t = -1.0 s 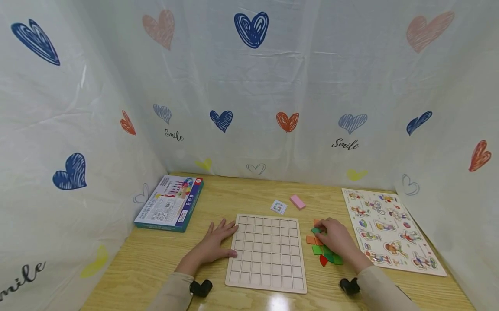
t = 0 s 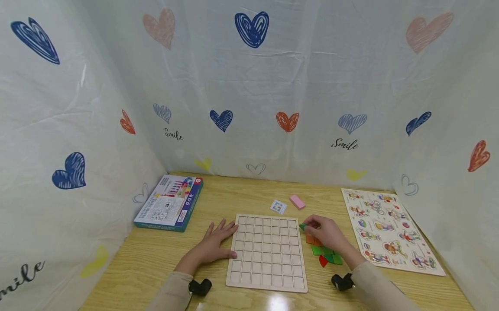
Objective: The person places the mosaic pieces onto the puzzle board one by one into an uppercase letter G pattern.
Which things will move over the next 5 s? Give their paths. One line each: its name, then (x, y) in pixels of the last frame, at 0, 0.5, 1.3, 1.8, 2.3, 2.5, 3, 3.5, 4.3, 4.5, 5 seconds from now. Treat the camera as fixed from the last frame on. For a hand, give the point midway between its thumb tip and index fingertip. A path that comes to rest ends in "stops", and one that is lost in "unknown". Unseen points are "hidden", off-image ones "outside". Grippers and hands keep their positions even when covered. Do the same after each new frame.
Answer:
dark green quarter-circle tile: (302, 226) (279, 225) (253, 226) (250, 228) stops
right hand: (303, 229) (279, 226) (252, 226) (247, 228) (247, 231) (247, 230) (255, 228) (282, 229) (324, 234) stops

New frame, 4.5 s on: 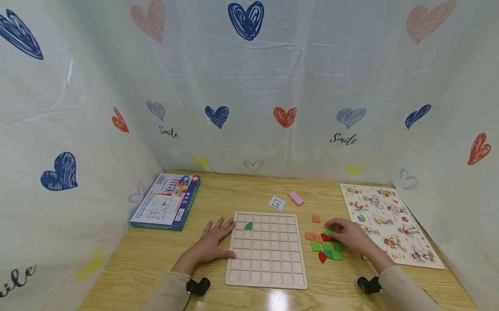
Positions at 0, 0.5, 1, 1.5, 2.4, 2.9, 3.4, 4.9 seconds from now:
light green square tile: (328, 232) (328, 229) (328, 229) (328, 229) (323, 227) (304, 225) (280, 226) (256, 226)
right hand: (326, 233) (325, 232) (326, 232) (327, 232) (323, 226) (304, 225) (279, 226) (254, 228)

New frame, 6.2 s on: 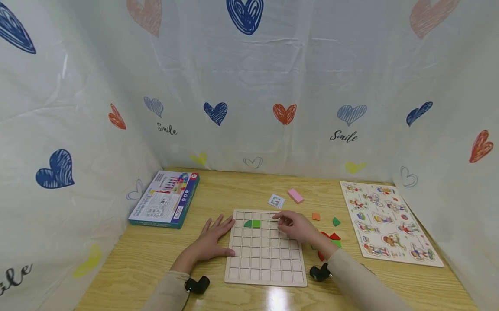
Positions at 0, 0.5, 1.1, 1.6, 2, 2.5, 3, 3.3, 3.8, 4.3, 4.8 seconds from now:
orange square tile: (316, 216) (316, 216) (316, 216) (315, 218) (313, 220) (310, 218) (298, 218) (289, 220) (272, 223) (265, 224) (265, 224)
right hand: (274, 225) (300, 221) (315, 218) (314, 220) (312, 220) (309, 218) (297, 219) (287, 221) (271, 223) (263, 224) (262, 226)

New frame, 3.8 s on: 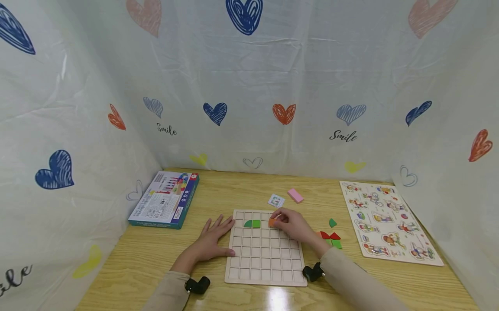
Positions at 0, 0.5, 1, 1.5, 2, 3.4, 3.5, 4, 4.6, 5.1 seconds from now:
dark green quarter-circle tile: (332, 223) (332, 223) (332, 223) (332, 223) (332, 223) (333, 222) (332, 222) (331, 224) (328, 223) (320, 222)
right hand: (271, 223) (263, 224) (262, 226) (262, 226) (277, 226) (330, 225) (330, 225) (328, 228) (326, 226) (319, 223)

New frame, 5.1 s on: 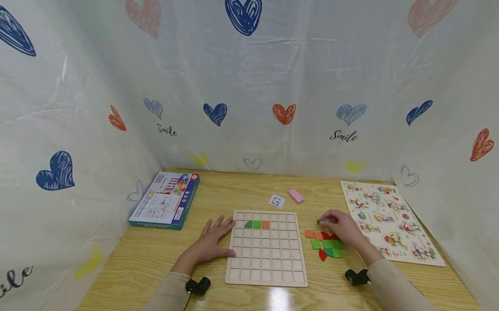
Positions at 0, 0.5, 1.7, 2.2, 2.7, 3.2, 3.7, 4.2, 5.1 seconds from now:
dark green quarter-circle tile: (320, 222) (308, 220) (273, 224) stops
right hand: (319, 224) (306, 220) (271, 224) (270, 228) (273, 227) (295, 230) (312, 240) (311, 245) (308, 244)

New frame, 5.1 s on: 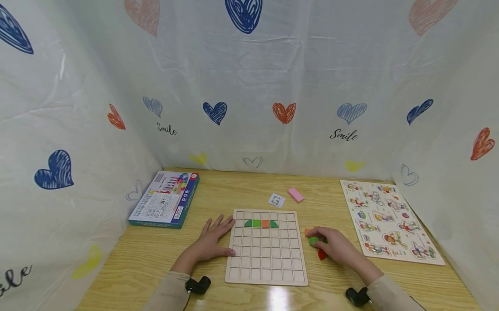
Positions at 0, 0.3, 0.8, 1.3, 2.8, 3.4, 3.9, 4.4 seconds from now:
light green square tile: (313, 241) (309, 236) (294, 231) (271, 230) (247, 231) stops
right hand: (308, 243) (305, 238) (291, 232) (269, 231) (245, 234) (250, 237) (278, 235) (304, 233)

